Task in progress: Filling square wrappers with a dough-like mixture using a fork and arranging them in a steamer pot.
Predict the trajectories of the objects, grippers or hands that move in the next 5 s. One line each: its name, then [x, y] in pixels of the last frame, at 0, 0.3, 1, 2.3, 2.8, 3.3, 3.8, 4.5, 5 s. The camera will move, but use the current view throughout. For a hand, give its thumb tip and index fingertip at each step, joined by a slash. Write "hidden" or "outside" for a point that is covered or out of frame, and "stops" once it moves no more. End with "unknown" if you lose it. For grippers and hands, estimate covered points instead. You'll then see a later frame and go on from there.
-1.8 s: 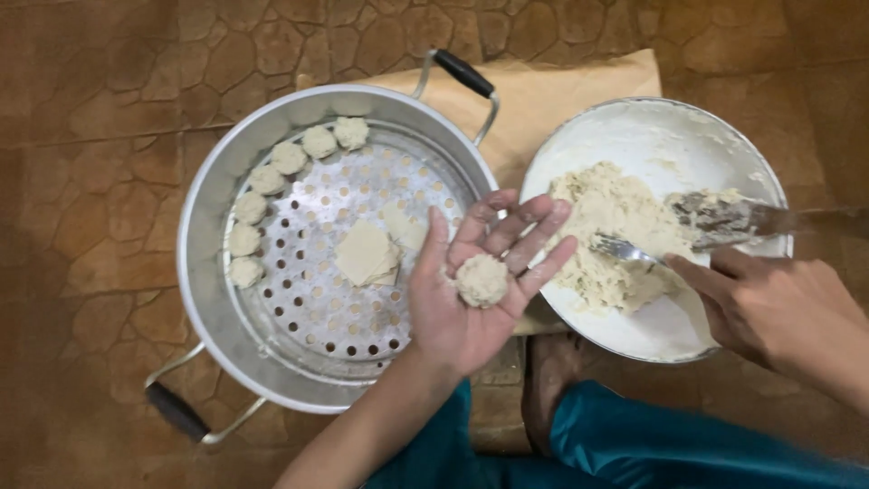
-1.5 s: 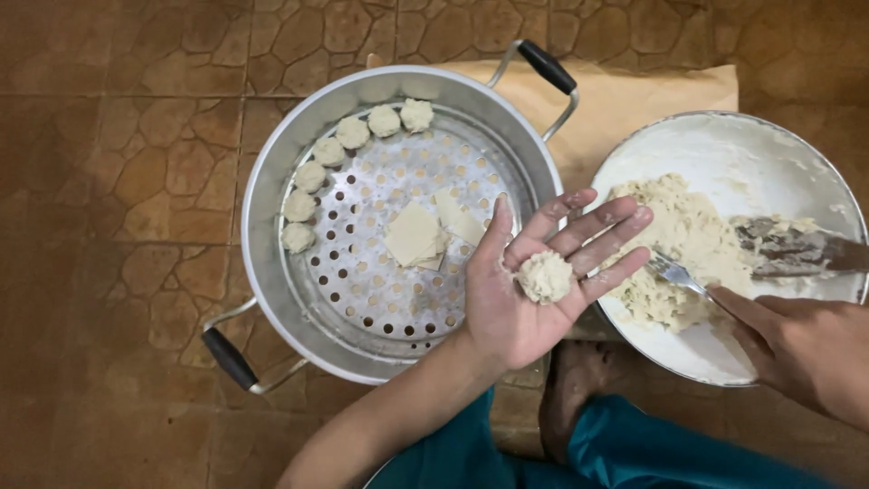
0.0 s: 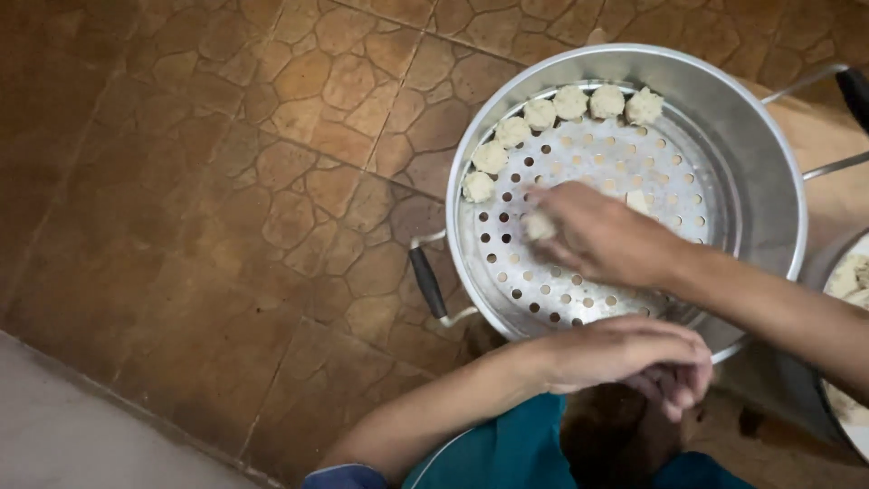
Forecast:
metal fork: hidden hidden hidden hidden hidden outside outside [840, 335] [841, 302]
round filled dumpling: [539, 224] [611, 233] outside stops
square dumpling wrapper: hidden hidden hidden hidden hidden [651, 216] [749, 321] [731, 299] [742, 295]
left hand: [697, 354]/[701, 390] [712, 363]/[705, 407] [710, 352]/[707, 401] [705, 336]/[706, 376] [699, 328]/[712, 367] [621, 245]/[696, 289] [691, 221]/[819, 236] [751, 257]/[768, 232] [769, 257]/[775, 235]
right hand: [546, 245]/[525, 204] [497, 246]/[467, 206] [499, 234]/[512, 206] [621, 246]/[593, 213] [626, 237]/[595, 210] [698, 223]/[682, 214] [804, 366]/[802, 337] outside outside

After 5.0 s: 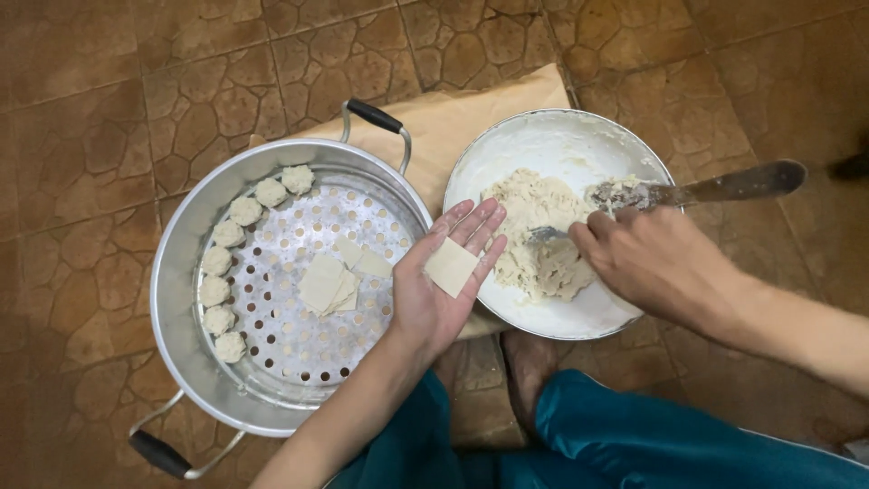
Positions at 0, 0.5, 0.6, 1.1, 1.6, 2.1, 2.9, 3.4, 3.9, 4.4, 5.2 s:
metal fork: [559, 235] [617, 185] [607, 171] [600, 180] [605, 214] [658, 197] [595, 201] [629, 200] [648, 194] [634, 197] [652, 212]
square dumpling wrapper: [451, 266] [466, 267] [471, 269] [501, 262] stops
left hand: [444, 231]/[467, 205] [459, 228]/[488, 203] [465, 230]/[495, 204] [499, 223]/[530, 195] stops
right hand: [610, 235]/[603, 220] [674, 189]/[684, 157] [659, 177]/[674, 155] [639, 189]/[633, 166] [635, 216]/[657, 201] [693, 198]/[708, 192] [617, 206]/[641, 190] [665, 194]/[679, 191] [684, 179]/[701, 182] [662, 197]/[690, 199] [690, 209]/[696, 211]

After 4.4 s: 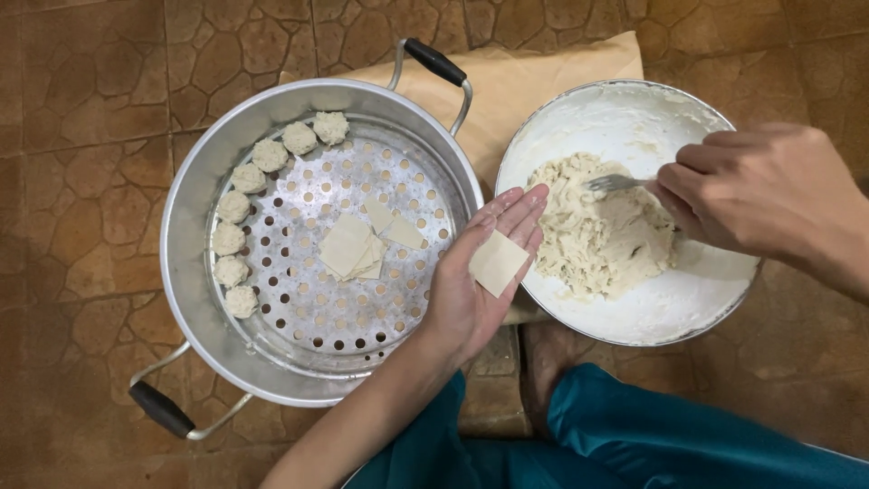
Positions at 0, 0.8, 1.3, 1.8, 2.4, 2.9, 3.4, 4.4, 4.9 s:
metal fork: [633, 182] [653, 196] [640, 235] [584, 255] [608, 255] [618, 272] [645, 259] [626, 247] [638, 261]
square dumpling wrapper: [497, 262] [497, 264] [497, 265] [531, 278] [563, 278] [573, 301] [573, 306] [547, 266] [559, 290]
left hand: [491, 224]/[522, 189] [491, 226]/[520, 191] [477, 209]/[529, 192] [501, 217]/[563, 236] [532, 277]/[567, 273] [544, 287]/[589, 293] [545, 290]/[580, 305] [523, 260]/[558, 272] [535, 275]/[566, 302]
right hand: [662, 180]/[692, 179] [692, 189]/[699, 190] [694, 230]/[683, 236] [701, 249]/[631, 238] [714, 229]/[639, 236] [697, 251]/[628, 240] [729, 227]/[660, 225] [724, 237]/[669, 210] [699, 244]/[676, 224]

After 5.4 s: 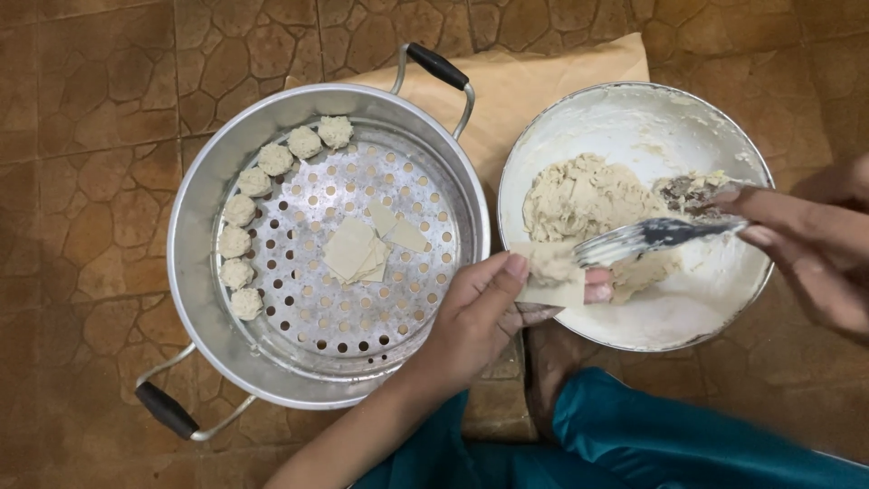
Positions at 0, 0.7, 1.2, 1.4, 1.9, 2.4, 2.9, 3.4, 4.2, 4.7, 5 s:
metal fork: [672, 231] [628, 255] [628, 245] [630, 243] [669, 211] [659, 211] [625, 225] [624, 225] [631, 252] [640, 249] [632, 252]
square dumpling wrapper: [549, 273] [540, 268] [552, 281] [558, 290] [538, 265] [527, 252] [528, 251] [528, 254] [537, 265] [527, 258] [540, 263]
left hand: [519, 263]/[558, 280] [521, 253]/[547, 281] [524, 267]/[567, 281] [530, 271]/[577, 287] [511, 255]/[547, 274] [507, 243]/[548, 241] [506, 246]/[546, 247] [508, 247]/[545, 256] [513, 247]/[538, 280] [502, 242]/[547, 232] [518, 253]/[562, 253]
right hand: [749, 219]/[730, 209] [697, 252]/[680, 227] [694, 229]/[674, 218] [704, 237]/[686, 218] [752, 211]/[747, 186] [749, 243]/[727, 214] [709, 245]/[694, 222] [711, 254]/[697, 230] [712, 268]/[674, 231] [747, 238]/[689, 226] [724, 238]/[671, 224]

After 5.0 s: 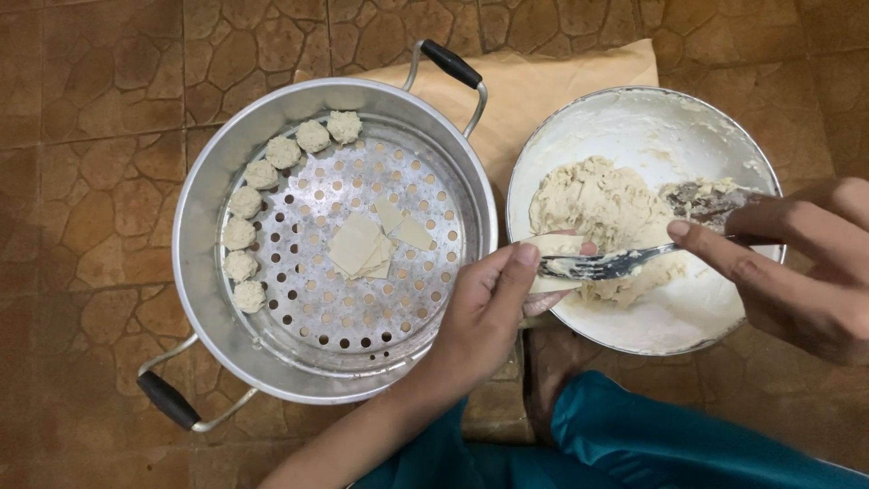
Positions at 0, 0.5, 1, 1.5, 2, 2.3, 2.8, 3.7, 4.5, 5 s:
metal fork: [641, 255] [690, 264] [666, 260] [631, 256] [635, 254] [647, 260] [683, 204] [631, 237] [683, 236] [652, 247]
square dumpling wrapper: [551, 264] [546, 260] [546, 258] [547, 261] [544, 255] [536, 258] [529, 246] [529, 246] [526, 246] [551, 264]
left hand: [531, 252]/[573, 253] [524, 246]/[563, 256] [525, 248]/[566, 227] [527, 250]/[566, 245] [522, 245]/[560, 233] [515, 243]/[553, 224] [506, 236]/[547, 227] [506, 234]/[548, 232] [502, 234]/[545, 229] [526, 252]/[558, 259]
right hand: [733, 244]/[681, 228] [753, 232]/[742, 240] [752, 250]/[713, 234] [721, 260]/[679, 236] [727, 262]/[681, 233] [737, 263]/[697, 243] [776, 210]/[758, 207] [678, 238]/[674, 226] [744, 228]/[734, 239] [721, 230]/[710, 232]

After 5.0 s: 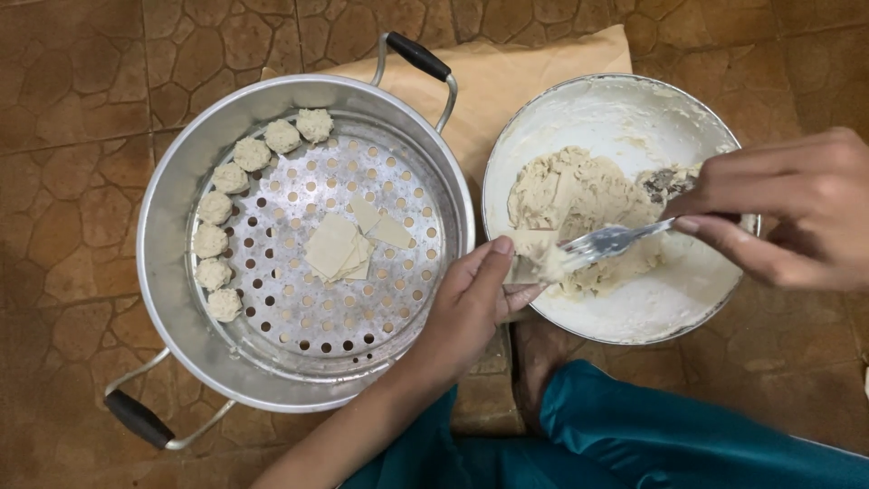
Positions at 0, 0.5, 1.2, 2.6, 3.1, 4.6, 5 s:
metal fork: [630, 236] [625, 254] [626, 269] [676, 256] [637, 281] [641, 270] [648, 257]
square dumpling wrapper: [530, 257] [548, 285] [557, 309] [567, 299] [552, 336] [558, 315] [550, 298]
left hand: [504, 245]/[538, 251] [525, 266]/[561, 288] [534, 284]/[578, 297] [533, 280]/[569, 304] [545, 297]/[594, 291] [535, 294]/[562, 323] [520, 276]/[561, 289]
right hand: [696, 217]/[686, 220] [696, 237]/[697, 241] [693, 232]/[664, 241] [702, 213]/[711, 191] [699, 218]/[663, 231] [706, 212]/[652, 229] [734, 195]/[674, 212]

